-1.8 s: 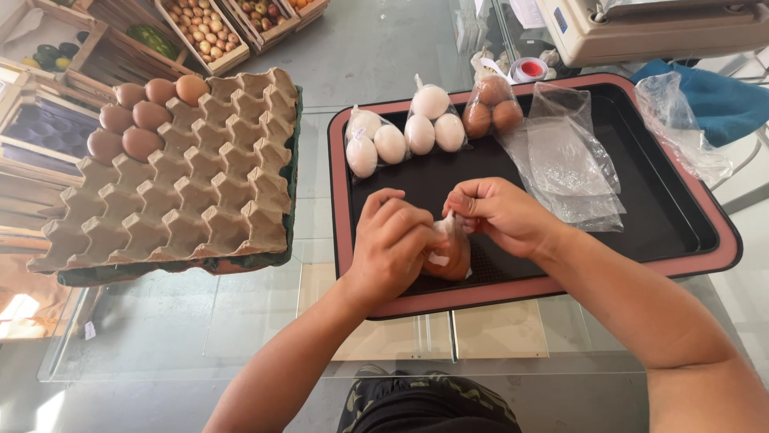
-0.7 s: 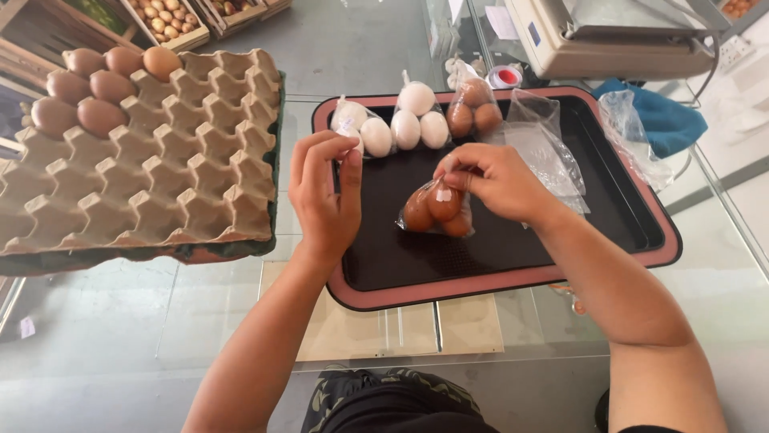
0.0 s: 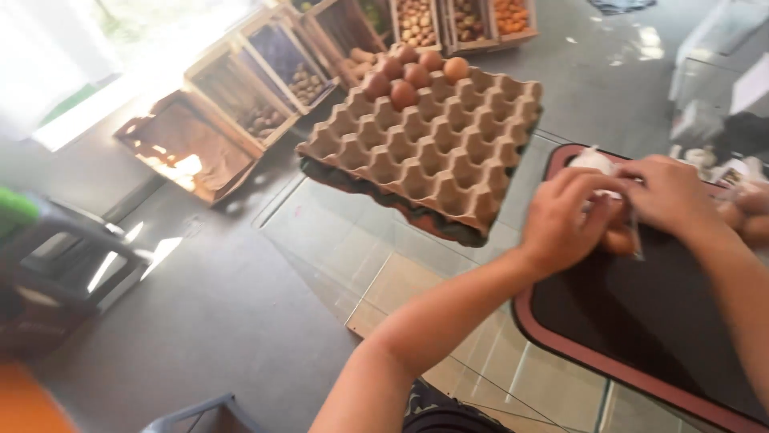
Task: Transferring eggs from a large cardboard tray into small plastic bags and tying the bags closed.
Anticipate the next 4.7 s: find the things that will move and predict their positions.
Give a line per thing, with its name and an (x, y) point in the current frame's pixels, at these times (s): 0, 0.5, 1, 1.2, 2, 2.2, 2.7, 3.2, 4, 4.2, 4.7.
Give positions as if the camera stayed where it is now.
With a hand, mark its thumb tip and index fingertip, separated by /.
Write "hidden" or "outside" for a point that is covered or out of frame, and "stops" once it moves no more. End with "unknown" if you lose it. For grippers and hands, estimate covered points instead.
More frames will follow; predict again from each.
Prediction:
clear plastic bag: outside outside outside outside (764, 315) outside outside outside (718, 290) (699, 270) (616, 205)
left hand: (603, 193)/(618, 186) (605, 206)/(623, 202) (616, 213)/(632, 214) (615, 215)/(632, 216) (651, 242)/(641, 233) (664, 257)/(647, 268) (671, 230)/(659, 267) (692, 345)/(735, 257) (638, 290)/(613, 291) (624, 289)/(607, 281) (596, 260)/(587, 249)
right hand: (623, 183)/(614, 174) (659, 193)/(665, 173) outside outside (738, 313)/(761, 228) (708, 305)/(739, 203) (730, 394)/(732, 337) outside (664, 298)/(666, 307) (645, 297)/(646, 287) (513, 101)/(516, 80)

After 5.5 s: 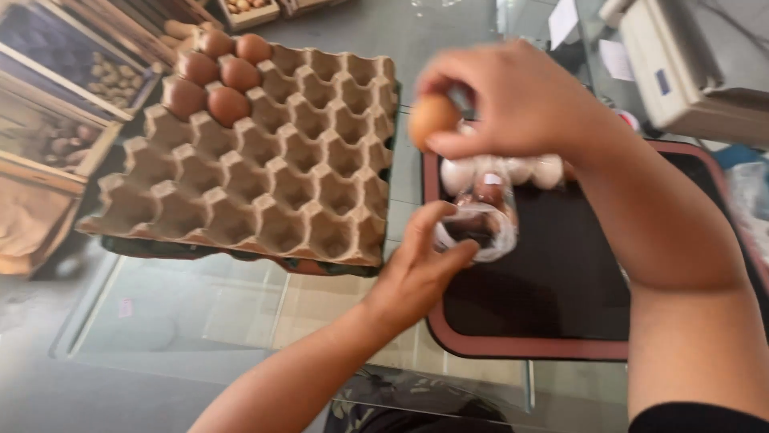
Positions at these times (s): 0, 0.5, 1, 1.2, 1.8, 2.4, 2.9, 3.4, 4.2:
clear plastic bag: (478, 231) (477, 250) (470, 243) (488, 245) (488, 244) (487, 242) (479, 246) (495, 251) (491, 252)
light brown egg: (434, 120) (479, 250) (474, 244) (483, 245) (484, 244) (484, 244) hidden hidden hidden
brown egg: (228, 105) (228, 105) (228, 105) (228, 105) (328, 136) (461, 178) (477, 242) (489, 252) (485, 252)
brown egg: (239, 75) (239, 75) (239, 75) (239, 75) (239, 75) (239, 75) (239, 75) (239, 75) (297, 88)
left hand: (468, 254)/(460, 223) (485, 289)/(454, 199) (475, 272)/(462, 210) (479, 274)/(465, 214) (467, 267)/(452, 260) (477, 268)/(464, 217) (484, 275)/(463, 216) (494, 278)/(480, 221) (484, 277)/(472, 223)
right hand: (435, 141)/(427, 100) (471, 272)/(474, 230) (480, 230)/(492, 236) (448, 187)/(452, 179) (230, 116)/(216, 94) (461, 196)/(454, 156) (471, 262)/(469, 229) (378, 168)/(378, 150) (305, 104)/(296, 84)

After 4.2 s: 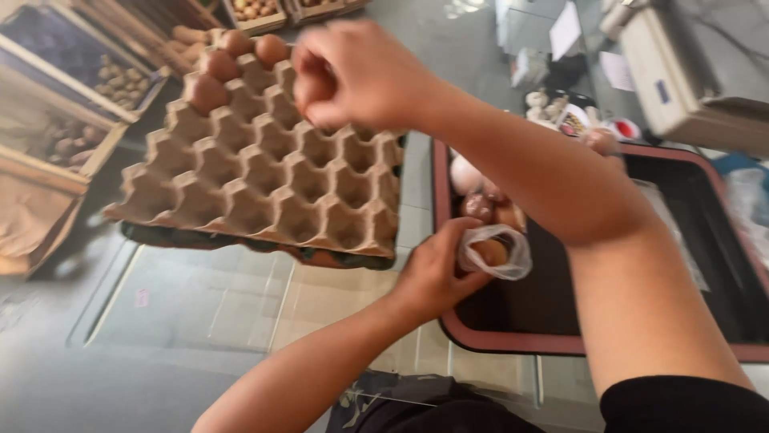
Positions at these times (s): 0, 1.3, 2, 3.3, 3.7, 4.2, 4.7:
clear plastic bag: (496, 251) (524, 271) (534, 273) (535, 295) (544, 296) (521, 282) (521, 273)
left hand: (489, 276)/(478, 224) (503, 266)/(488, 263) (542, 243)/(522, 265) (567, 259)/(551, 261) (559, 261)/(558, 255) (532, 249)/(526, 246) (501, 237)/(493, 234)
right hand: (320, 105)/(312, 85) (558, 269)/(555, 247) (586, 265)/(595, 274) (551, 250)/(550, 276) (555, 262)/(553, 293) (529, 266)/(534, 265) (543, 251)/(534, 242)

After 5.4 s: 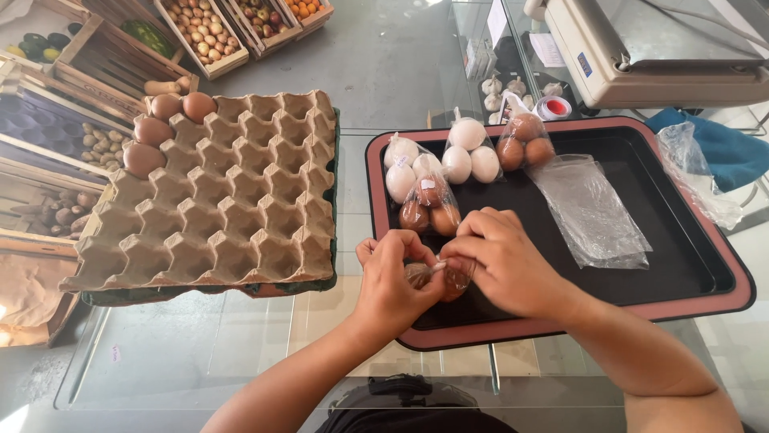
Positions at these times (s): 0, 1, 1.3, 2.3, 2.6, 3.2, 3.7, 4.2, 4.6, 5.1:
clear plastic bag: (442, 279) (445, 276) (442, 278) (449, 276) (451, 272) (447, 282) (513, 203) (485, 190) stops
left hand: (436, 271)/(419, 256) (436, 265)/(433, 263) (434, 267)/(422, 259) (431, 267)/(438, 279) (446, 289)/(444, 294) (440, 282)/(438, 266) (426, 259)/(430, 250) stops
right hand: (444, 258)/(450, 260) (440, 253)/(445, 260) (440, 253)/(445, 263) (449, 238)/(464, 253) (447, 231)/(458, 240) (443, 288)/(437, 272) (509, 178)/(512, 175) (500, 148)/(498, 139) (575, 163)/(573, 143) (610, 145)/(609, 145)

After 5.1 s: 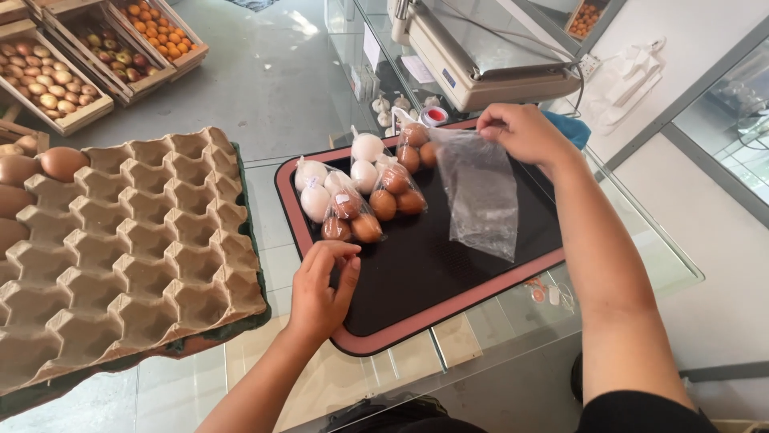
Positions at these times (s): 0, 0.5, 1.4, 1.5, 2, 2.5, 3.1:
clear plastic bag: (478, 190) (417, 307) (350, 322) (351, 338) (346, 287) (309, 275) hidden
left hand: (354, 257)/(357, 250) (379, 312)/(359, 270) (314, 293)/(323, 271) (296, 303)/(298, 292) (348, 307)/(334, 300) (326, 303)/(328, 291) (333, 304)/(334, 285)
right hand: (478, 135)/(478, 136) (413, 244)/(410, 241) (418, 319)/(353, 228) (408, 347)/(325, 242) (392, 306)/(353, 259) (148, 217)/(134, 190) (58, 157)/(57, 151)

